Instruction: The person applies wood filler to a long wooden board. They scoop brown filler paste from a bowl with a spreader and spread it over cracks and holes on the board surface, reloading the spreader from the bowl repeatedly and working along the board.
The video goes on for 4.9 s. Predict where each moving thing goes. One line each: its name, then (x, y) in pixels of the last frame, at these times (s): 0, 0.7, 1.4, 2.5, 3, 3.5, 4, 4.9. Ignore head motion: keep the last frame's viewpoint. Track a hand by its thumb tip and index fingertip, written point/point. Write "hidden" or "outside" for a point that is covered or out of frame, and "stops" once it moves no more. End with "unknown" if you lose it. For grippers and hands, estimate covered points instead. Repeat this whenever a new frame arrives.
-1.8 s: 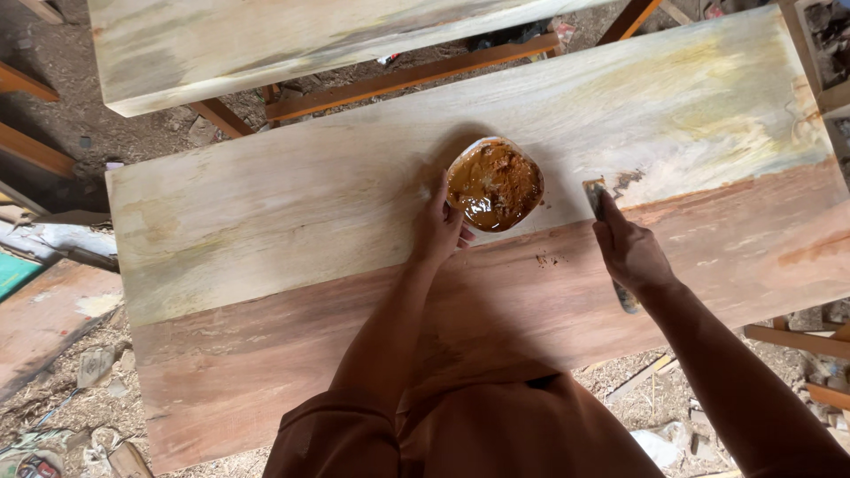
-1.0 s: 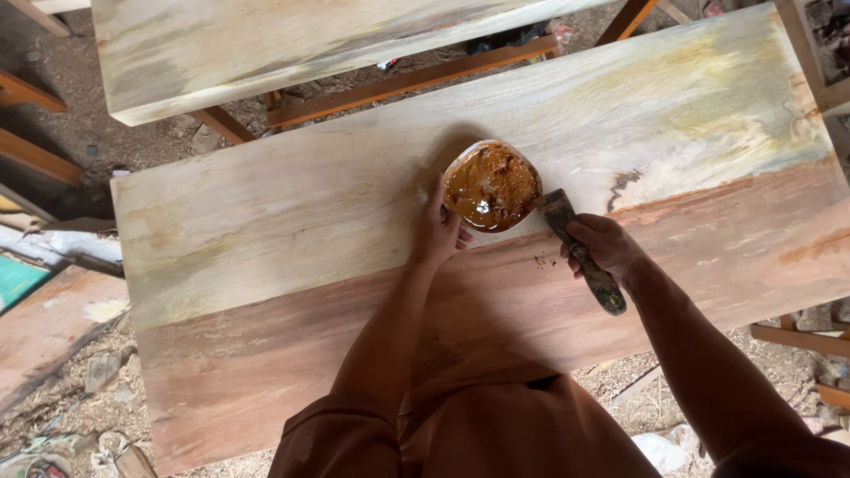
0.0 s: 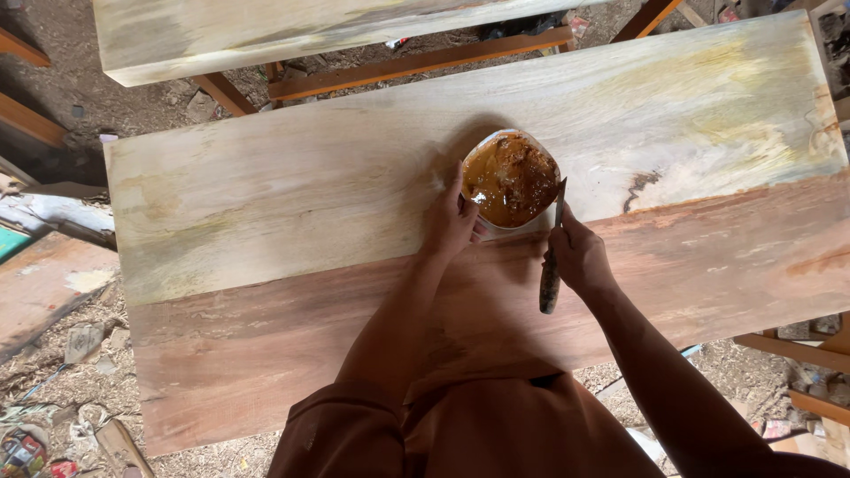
white bowl of brown wood filler: (511, 179) (503, 169) (503, 158) stops
putty knife with dark handle: (554, 246) (594, 233) (723, 444) outside outside outside outside outside
left hand: (474, 202)/(457, 161) (467, 188)/(448, 149) (485, 318)/(488, 292) (627, 244)/(619, 197) (654, 252)/(664, 210) (692, 315)/(707, 284) (717, 286)/(720, 229) (696, 283)/(705, 236)
right hand: (555, 228)/(554, 198) (572, 213)/(575, 199) (622, 386)/(614, 375) outside outside outside outside outside

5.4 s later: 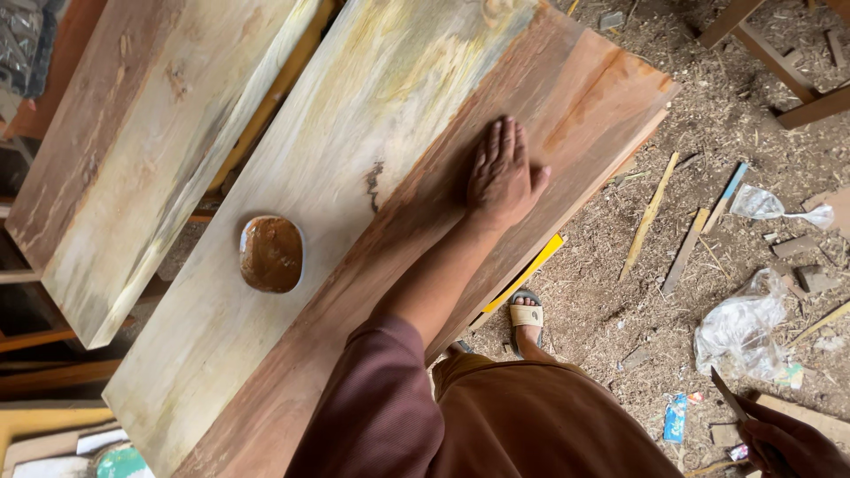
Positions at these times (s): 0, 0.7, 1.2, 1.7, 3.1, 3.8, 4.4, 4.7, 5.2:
putty knife with dark handle: (746, 424) (747, 411) hidden hidden (388, 195) (365, 200) (358, 205) (367, 201) (372, 214)
left hand: (548, 168)/(513, 124) (561, 254)/(559, 198) (508, 233)/(481, 194) (484, 305)/(473, 272) (312, 269)/(298, 263) (282, 241)/(284, 233) (333, 293)/(282, 278) stops

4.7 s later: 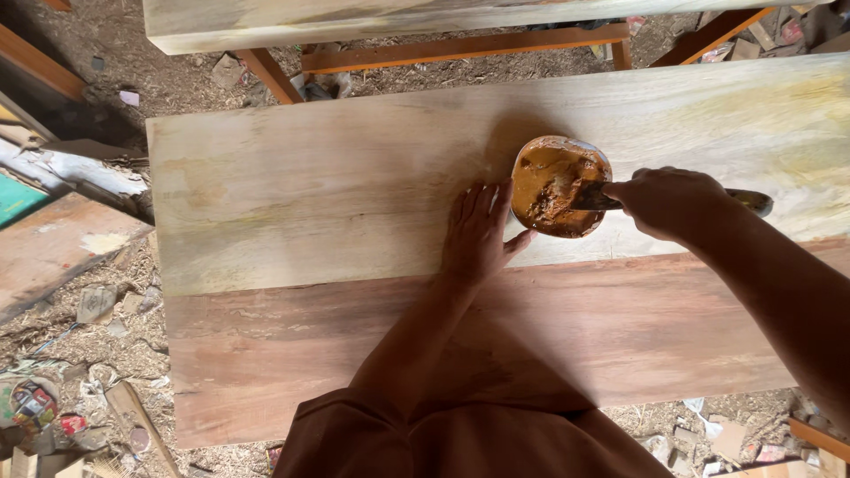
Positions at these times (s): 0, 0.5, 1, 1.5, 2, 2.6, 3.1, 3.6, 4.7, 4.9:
putty knife with dark handle: (668, 200) (672, 220) (670, 221) (673, 217) (678, 205) (665, 177) (667, 196) (667, 187) (662, 227) (660, 228)
right hand: (627, 205)/(606, 196) (637, 218)/(619, 219) (638, 223)/(626, 226) (646, 223)/(629, 225) (643, 207)/(616, 207) (630, 182)/(600, 174) (642, 199)/(623, 196) (634, 187)/(626, 189) (627, 204)/(625, 216) (621, 203)/(620, 215)

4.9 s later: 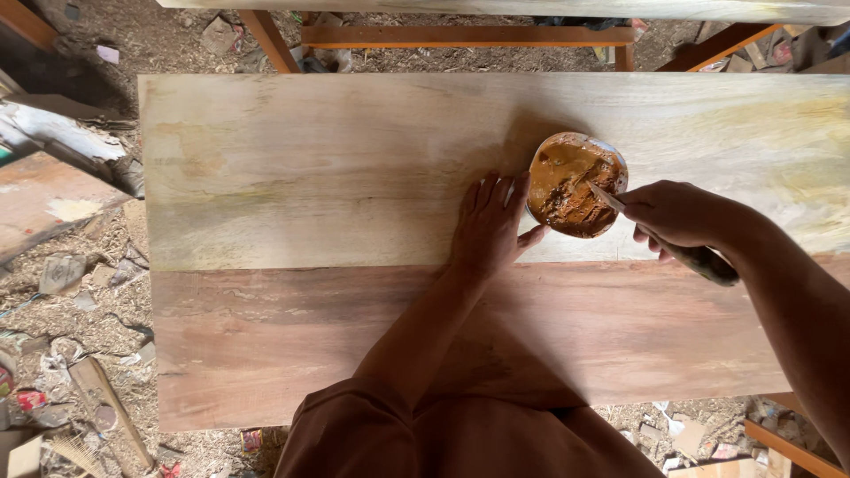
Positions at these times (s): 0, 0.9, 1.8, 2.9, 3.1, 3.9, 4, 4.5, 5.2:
putty knife with dark handle: (663, 232) (742, 380) (708, 442) (661, 311) (648, 314) (681, 320) (682, 324) (695, 323) (671, 325)
left hand: (542, 228)/(523, 171) (514, 245)/(512, 198) (608, 318)/(622, 269) (394, 165)/(380, 133) (396, 151)/(379, 119) (405, 143)/(387, 108) (403, 143)/(387, 108) (405, 144)/(387, 109) (408, 149)/(391, 114)
right hand: (628, 205)/(623, 217) (775, 360)/(742, 340) (740, 426)/(710, 403) (675, 285)/(660, 271) (639, 289)/(651, 266) (665, 289)/(671, 273) (662, 294)/(666, 280) (678, 288)/(677, 278) (646, 292)/(649, 272)

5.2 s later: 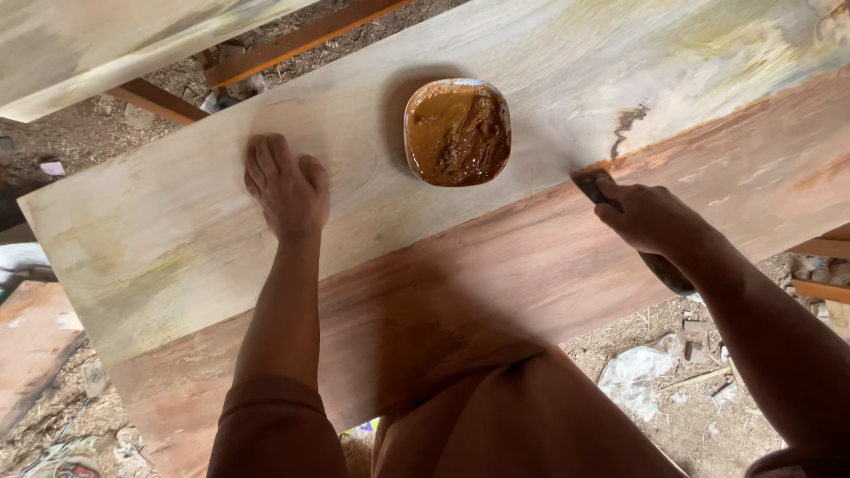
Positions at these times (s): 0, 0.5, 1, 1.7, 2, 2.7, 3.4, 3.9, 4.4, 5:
putty knife with dark handle: (635, 231) (611, 245) (586, 255) (548, 268) (557, 255) (569, 238) (573, 264) (537, 266) (614, 255) (614, 247)
right hand: (597, 208)/(598, 185) (578, 221)/(580, 199) (552, 231)/(557, 197) (520, 242)/(528, 209) (534, 231)/(543, 203) (545, 206)/(547, 200) (543, 235)/(547, 207) (515, 235)/(519, 220) (575, 234)/(579, 199) (575, 229)/(576, 205)

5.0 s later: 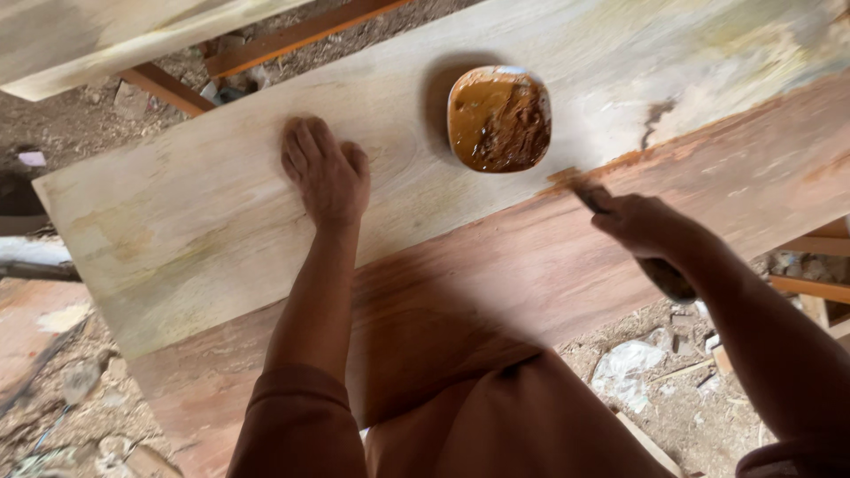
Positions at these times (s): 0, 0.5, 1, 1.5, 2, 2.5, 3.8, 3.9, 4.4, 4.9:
putty knife with dark handle: (634, 238) (656, 228) (663, 208) (646, 260) (574, 258) (588, 261) (530, 273) (535, 279) (521, 287) (526, 267)
right hand: (596, 221)/(594, 198) (617, 211)/(615, 196) (614, 188)/(613, 170) (596, 235)/(591, 213) (547, 237)/(551, 199) (554, 236)/(556, 201) (506, 254)/(510, 213) (505, 259)/(508, 218) (491, 265)/(494, 226) (503, 237)/(504, 227)

